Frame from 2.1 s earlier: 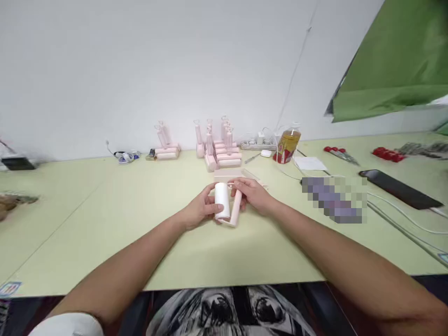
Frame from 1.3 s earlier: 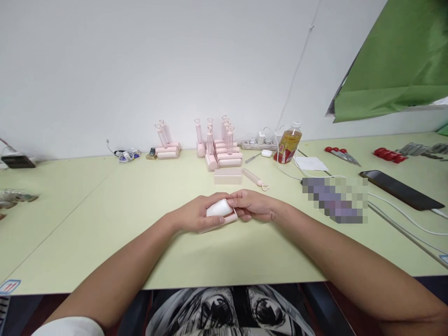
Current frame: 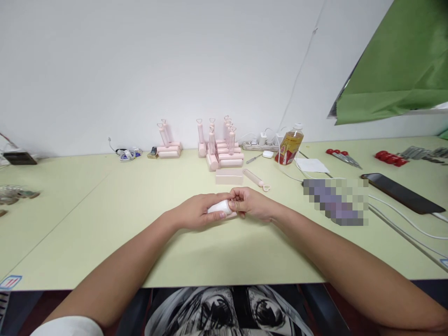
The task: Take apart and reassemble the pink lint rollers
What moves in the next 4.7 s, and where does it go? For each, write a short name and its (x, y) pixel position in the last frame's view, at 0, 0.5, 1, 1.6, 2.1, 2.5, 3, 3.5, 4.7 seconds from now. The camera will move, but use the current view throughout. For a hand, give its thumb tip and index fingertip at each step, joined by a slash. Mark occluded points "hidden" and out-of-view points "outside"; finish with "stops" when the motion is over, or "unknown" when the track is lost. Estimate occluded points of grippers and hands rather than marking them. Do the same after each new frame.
white lint roll: (220, 208) (220, 207) (219, 205) (220, 200) (220, 200) (220, 200) (212, 191) (201, 188) (197, 187)
pink roller frame: (230, 216) (230, 214) (229, 212) (231, 198) (231, 198) (230, 198) (218, 199) (209, 189) (205, 188)
roller handle with heart loop: (255, 179) (255, 179) (255, 179) (255, 179) (255, 179) (255, 179) (251, 175) (245, 171) (226, 190)
left hand: (228, 215)/(238, 201) (227, 214)/(237, 199) (228, 210)/(234, 190) (229, 206)/(226, 195) (230, 207)/(227, 196) (230, 208)/(227, 195) (220, 194)/(216, 186) (209, 180)/(207, 182) (203, 179)/(202, 180)
right hand: (225, 205)/(231, 204) (224, 204)/(230, 202) (224, 199)/(226, 199) (220, 205)/(228, 206) (220, 206)/(229, 208) (220, 207)/(229, 209) (251, 179)/(253, 173) (249, 177)/(245, 167) (237, 194)/(229, 189)

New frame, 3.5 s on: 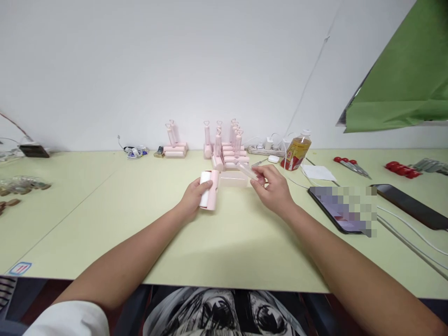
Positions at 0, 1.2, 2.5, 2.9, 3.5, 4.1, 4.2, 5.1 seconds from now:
white lint roll: (205, 189) (201, 188) (205, 192) (205, 192) (217, 189) (227, 192) (224, 192) (226, 187)
pink roller frame: (213, 190) (209, 189) (212, 194) (212, 194) (224, 211) (218, 187) (216, 188) (218, 190)
roller handle with heart loop: (251, 175) (231, 191) (235, 199) (233, 199) (215, 163) (199, 175) (199, 178) (210, 190)
translucent pink roller cover: (233, 179) (233, 179) (233, 179) (233, 179) (233, 179) (242, 187) (240, 187) (233, 186)
left hand: (213, 181)/(212, 183) (208, 180)/(207, 181) (217, 185)/(216, 181) (217, 186)/(216, 184) (209, 175)/(230, 181) (220, 196)/(220, 173) (214, 194)/(220, 175) (212, 192)/(215, 188)
right hand: (254, 180)/(251, 170) (241, 196)/(233, 191) (240, 201)/(239, 178) (238, 198)/(237, 175) unknown

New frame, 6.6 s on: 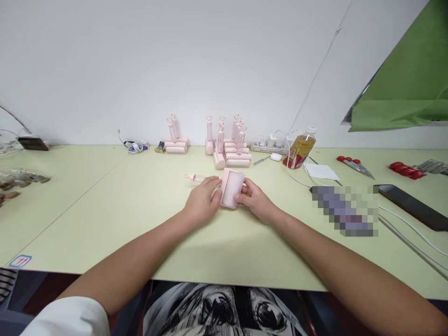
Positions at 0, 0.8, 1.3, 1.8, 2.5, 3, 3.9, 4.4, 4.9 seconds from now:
pink roller frame: (224, 187) (199, 192) (206, 161) (211, 157) stops
roller handle with heart loop: (201, 179) (207, 168) (209, 149) (210, 143) stops
translucent pink roller cover: (233, 189) (198, 200) (205, 169) (209, 164) stops
pink roller frame: (176, 145) (176, 145) (176, 145) (176, 145) (176, 145) (175, 145) (230, 181) (228, 190) (218, 183)
roller handle with heart loop: (171, 131) (171, 131) (171, 131) (171, 131) (172, 131) (171, 131) (221, 189) (219, 190) (211, 185)
translucent pink roller cover: (176, 150) (176, 150) (176, 150) (176, 150) (179, 149) (181, 149) (237, 179) (236, 188) (250, 173)
left hand: (219, 190)/(224, 183) (204, 176)/(204, 165) (203, 152)/(203, 145) (208, 145)/(207, 137) (186, 150)/(182, 143) (186, 148)/(181, 140) (221, 188)/(221, 182) (218, 195)/(217, 190) (212, 189)/(211, 185)
right hand: (233, 197)/(232, 180) (232, 203)/(227, 185) (231, 205)/(225, 191) (231, 205)/(225, 194) (231, 206)/(225, 196) (231, 207)/(224, 196) (234, 204)/(227, 191) (234, 191)/(233, 181) (251, 177)/(254, 172)

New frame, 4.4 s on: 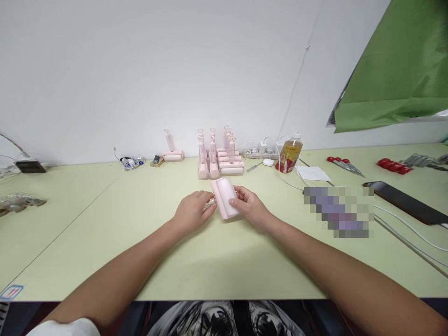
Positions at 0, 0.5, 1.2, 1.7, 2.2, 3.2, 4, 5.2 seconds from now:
pink roller frame: (219, 201) (211, 194) (208, 193) (221, 198) (223, 202) (219, 207) stops
roller handle with heart loop: (211, 202) (203, 196) (199, 195) (211, 229) (229, 232) (220, 233) (220, 230) (221, 233)
translucent pink roller cover: (228, 198) (241, 181) (240, 188) stops
white lint roll: hidden (220, 191) (216, 189) (223, 190) (222, 194) (220, 197) stops
left hand: (214, 205)/(213, 200) (207, 199)/(206, 195) (204, 197)/(203, 195) (220, 205)/(216, 209) (213, 207)/(205, 195) (210, 194)/(204, 198) (212, 193)/(203, 199) (209, 198)/(205, 195)
right hand: (228, 200)/(227, 190) (244, 184)/(247, 179) (246, 190)/(242, 181) (231, 194)/(230, 189) (235, 190)/(238, 192) (231, 198)/(238, 198) (231, 197)/(239, 198) (229, 195)/(235, 201)

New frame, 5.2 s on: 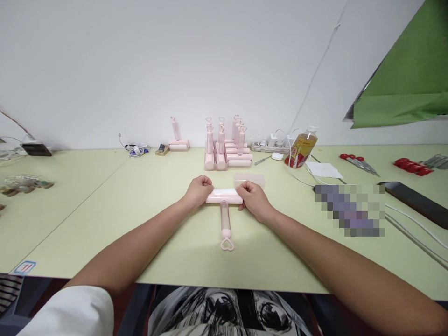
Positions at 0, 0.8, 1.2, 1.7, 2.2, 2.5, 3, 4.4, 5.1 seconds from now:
pink roller frame: (225, 200) (225, 202) (227, 201) (227, 206) (235, 214) stops
roller handle with heart loop: (226, 225) (225, 231) (231, 230) (244, 232) (262, 230) stops
white lint roll: (225, 192) (225, 193) (227, 191) (228, 190) (223, 190) (206, 181) (206, 177) (239, 181) (238, 186)
pink round end cap: hidden hidden hidden hidden hidden (207, 170) (206, 168) (209, 185) (211, 185)
left hand: (214, 190)/(211, 187) (217, 193)/(214, 188) (216, 194)/(216, 189) (212, 189)/(213, 182) (218, 195)/(216, 181) (210, 178)/(203, 168) (209, 180)/(205, 169) (215, 188)/(212, 181) (224, 199)/(228, 195)
right hand: (235, 188)/(241, 194) (230, 191)/(229, 192) (233, 192)/(233, 186) (234, 193)/(235, 185) (238, 195)/(234, 184) (239, 193)/(235, 185) (238, 194)/(236, 186) (246, 179)/(248, 176) (242, 187)/(244, 176)

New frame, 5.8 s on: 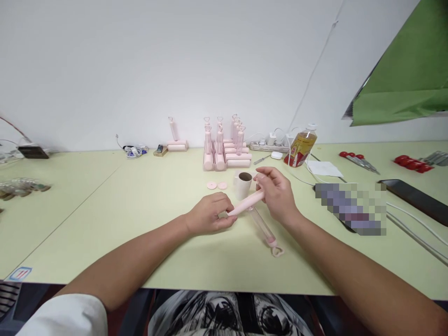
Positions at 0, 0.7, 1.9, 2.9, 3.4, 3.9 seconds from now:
pink roller frame: (246, 203) (224, 205) (217, 201) (207, 191) stops
roller handle with heart loop: (265, 231) (239, 203) (238, 206) (235, 210) (231, 207) (230, 207)
left hand: (235, 217)/(232, 218) (223, 202)/(225, 203) (227, 197)/(226, 194) (232, 216)/(236, 205) (230, 212)/(232, 205) (230, 213)/(230, 205)
right hand: (259, 175)/(256, 173) (240, 209)/(233, 201) (235, 214)/(231, 210) (235, 213)/(234, 215) (231, 205)/(242, 217) (231, 211)/(238, 226)

